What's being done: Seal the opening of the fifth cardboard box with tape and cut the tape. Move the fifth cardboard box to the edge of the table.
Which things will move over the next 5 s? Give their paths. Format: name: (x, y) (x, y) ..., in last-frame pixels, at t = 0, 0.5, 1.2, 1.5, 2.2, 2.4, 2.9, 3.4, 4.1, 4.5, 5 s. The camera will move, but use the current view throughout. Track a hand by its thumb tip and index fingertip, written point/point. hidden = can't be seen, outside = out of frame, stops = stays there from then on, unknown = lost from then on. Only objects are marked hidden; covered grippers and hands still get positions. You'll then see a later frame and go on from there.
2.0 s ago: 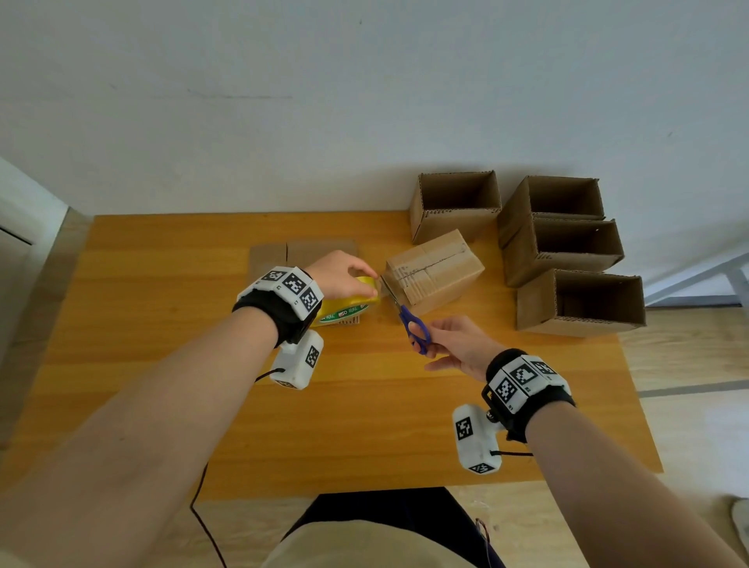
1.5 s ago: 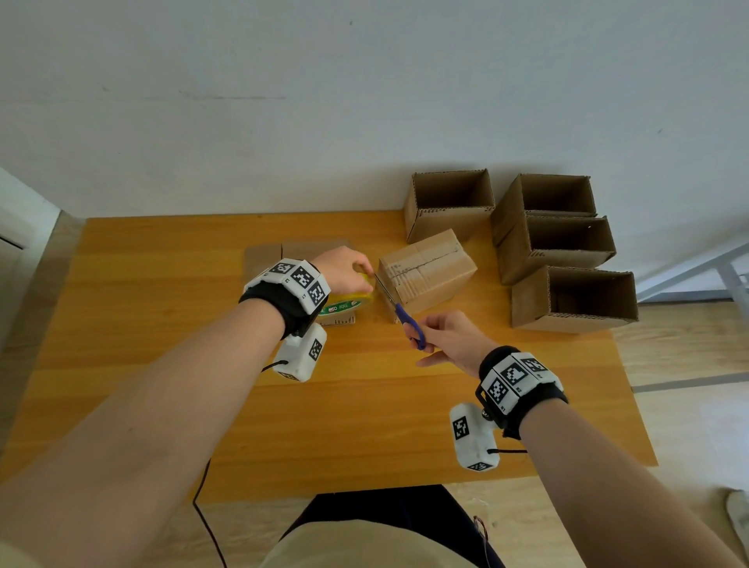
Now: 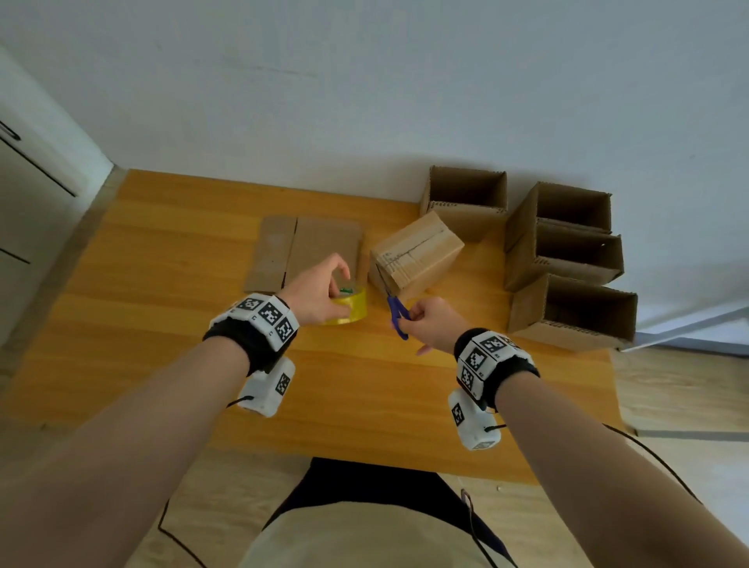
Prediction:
yellow tape roll: (343, 306) (349, 351) (348, 351) (342, 347) stops
blue-handled scissors: (393, 305) (395, 304) (396, 305) (396, 305) (402, 322) (395, 340) (410, 338) (403, 346) (407, 357) stops
left hand: (351, 313)/(352, 280) (357, 381)/(365, 348) (369, 324)/(366, 305) (371, 260)/(402, 242) (367, 251)/(395, 249) (377, 254)/(395, 251) (401, 285)/(405, 234) (388, 269)/(403, 238) (396, 268)/(404, 236) (403, 269)/(407, 237) (404, 266)/(387, 230)
right hand: (395, 322)/(406, 329) (398, 324)/(408, 326) (397, 324)/(409, 324) (394, 326)/(406, 328) (395, 327)/(412, 333) (402, 347)/(422, 357) (427, 348)/(431, 346) (420, 353)/(423, 359) (438, 325)/(436, 325) (412, 270)/(416, 246) (421, 275)/(455, 244)

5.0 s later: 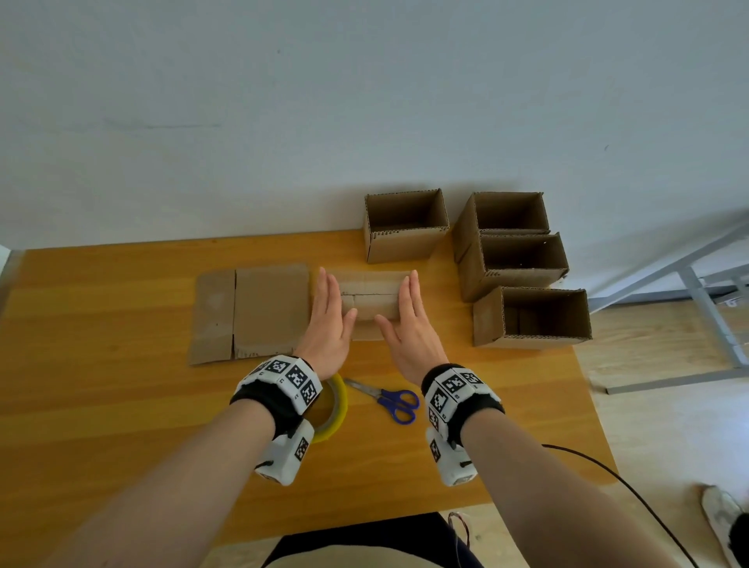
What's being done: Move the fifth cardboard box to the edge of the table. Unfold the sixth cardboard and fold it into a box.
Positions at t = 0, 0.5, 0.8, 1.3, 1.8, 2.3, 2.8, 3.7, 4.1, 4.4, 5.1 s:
small cardboard box: (369, 305) (367, 303) (367, 304) (369, 317) (314, 284) (304, 218) (313, 224) stops
left hand: (358, 310)/(333, 274) (333, 279)/(324, 283) (318, 275)/(326, 300) (312, 287)/(326, 296) (256, 248)/(268, 258) (260, 207)/(261, 198) (274, 224)/(274, 209) (227, 311)/(232, 292) (199, 350)/(204, 334) (197, 347)/(204, 335) (206, 344)/(188, 336)
right hand: (377, 315)/(405, 275) (396, 285)/(411, 280) (409, 279)/(407, 287) (414, 281)/(406, 296) (354, 271)/(355, 256) (337, 207)/(346, 197) (345, 225)/(348, 217) (329, 300)/(332, 278) (301, 333)/(299, 315) (293, 331)/(297, 308) (289, 320)/(315, 286)

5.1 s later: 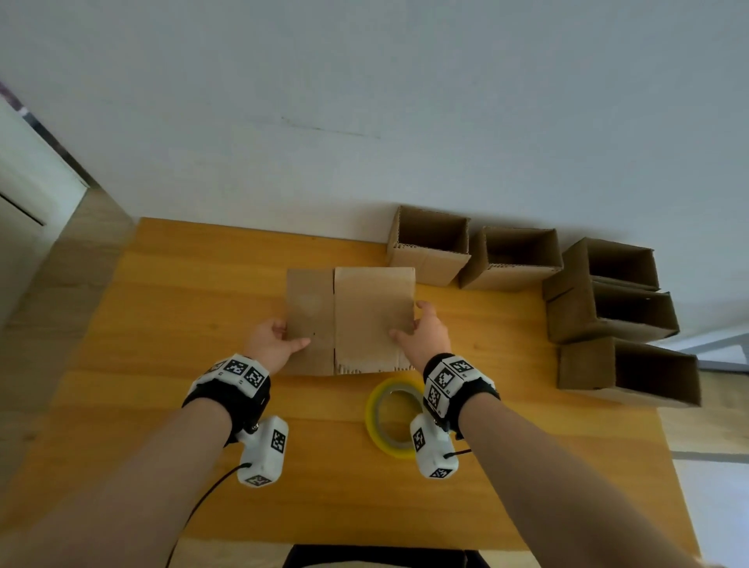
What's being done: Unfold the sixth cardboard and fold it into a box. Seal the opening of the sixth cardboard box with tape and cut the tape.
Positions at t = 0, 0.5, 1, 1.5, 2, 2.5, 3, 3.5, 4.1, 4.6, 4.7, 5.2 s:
foldable cardboard box: (350, 321) (443, 326) (483, 331) (482, 323) (484, 328) (483, 333) (490, 337) (500, 343) (495, 341) (489, 343) stops
left hand: (309, 340)/(287, 328) (387, 329)/(377, 318) (422, 319)/(420, 311) (431, 307)/(423, 297) (442, 311)/(442, 311) (459, 326)/(447, 311) (452, 335)/(461, 294) (499, 323)/(481, 314) (474, 321)/(468, 308) (460, 333)/(431, 309) (455, 357)/(423, 336) (415, 465)/(405, 433)
right hand: (393, 331)/(418, 302) (493, 341)/(501, 326) (533, 352)/(532, 339) (523, 348)/(523, 337) (523, 362)/(516, 338) (528, 333)/(512, 330) (516, 345)/(530, 302) (534, 324)/(511, 322) (528, 323)/(513, 318) (489, 360)/(481, 324) stops

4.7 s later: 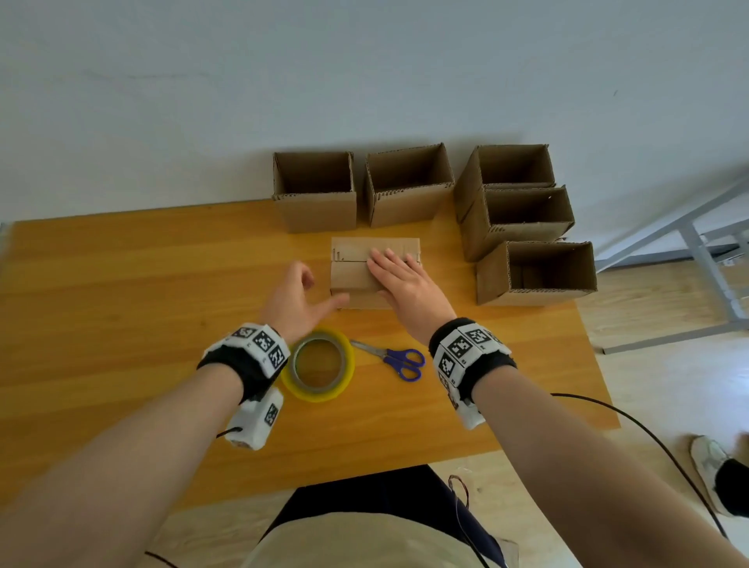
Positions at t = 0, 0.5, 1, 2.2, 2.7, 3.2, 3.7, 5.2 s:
yellow tape roll: (318, 364) (320, 361) (304, 313) (349, 238) (347, 240) (347, 236) (346, 240) (341, 251)
left hand: (348, 294)/(317, 281) (335, 405)/(327, 378) (305, 319)/(305, 308) (368, 236)/(346, 246) (379, 229)/(374, 225) (383, 227)/(373, 223) (371, 226)/(373, 232) (379, 266)/(382, 218)
right hand: (384, 288)/(369, 255) (386, 286)/(371, 253) (388, 289)/(369, 259) (373, 234)/(370, 231) (371, 238)/(373, 242) (376, 235)/(380, 236) (386, 237)/(382, 236) (375, 255)/(374, 257)

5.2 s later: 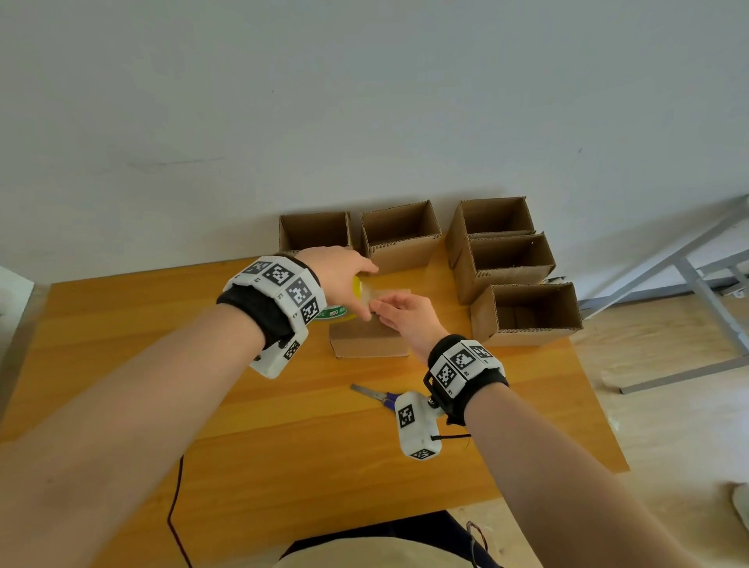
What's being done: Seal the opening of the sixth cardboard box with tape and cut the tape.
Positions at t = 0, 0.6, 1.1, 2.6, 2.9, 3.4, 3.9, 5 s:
yellow tape roll: (339, 300) (332, 293) (304, 282) (347, 282) (350, 284) (349, 281) (351, 281) (334, 286)
left hand: (372, 313)/(375, 269) (326, 302)/(315, 319) (284, 286)/(271, 276) (331, 281)/(325, 280) (334, 284)/(328, 279) (333, 284)/(328, 282) (334, 287)/(326, 287) (312, 288)/(304, 278)
right hand: (370, 303)/(369, 305) (376, 306)/(378, 313) (396, 300)/(392, 302) (436, 308)/(434, 309) (434, 320)/(431, 321) (427, 313)/(423, 322) (427, 319)/(430, 320) (387, 343)/(398, 282)

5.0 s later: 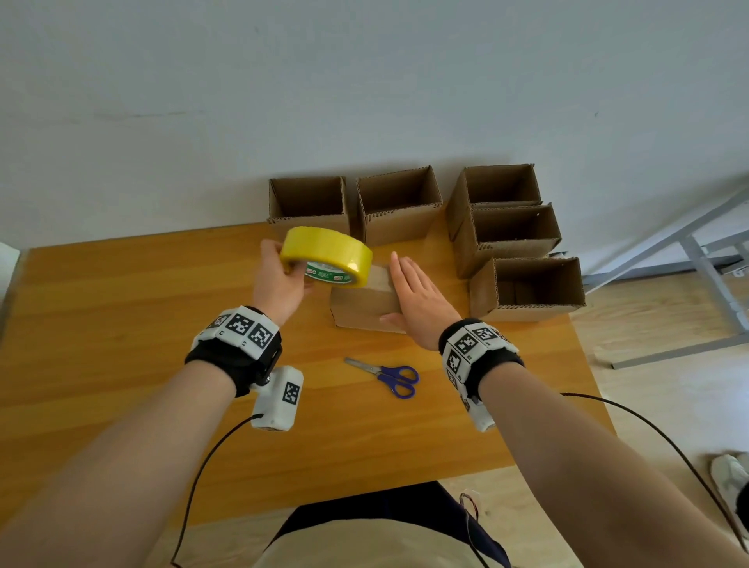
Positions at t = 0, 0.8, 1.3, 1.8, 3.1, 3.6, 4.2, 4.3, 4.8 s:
yellow tape roll: (326, 256) (283, 267) (286, 265) (290, 272) (289, 306) (299, 319) (303, 325) (301, 326) (295, 328)
foldable cardboard box: (373, 299) (373, 294) (374, 292) (378, 296) (388, 293) (397, 289) stops
left hand: (303, 258)/(294, 247) (261, 271)/(253, 245) (265, 271)/(256, 244) (269, 272)/(263, 252) (305, 293)/(294, 299) (319, 309)/(333, 294) (323, 311)/(339, 297) (321, 312)/(337, 301) (314, 311)/(328, 300)
right hand: (381, 317)/(394, 254) (381, 314)/(393, 258) (339, 321)/(346, 246) (340, 314)/(338, 261) (357, 317)/(342, 276) (390, 324)/(373, 272) (403, 369)/(401, 349) (404, 373)/(404, 365) (404, 382)/(407, 370)

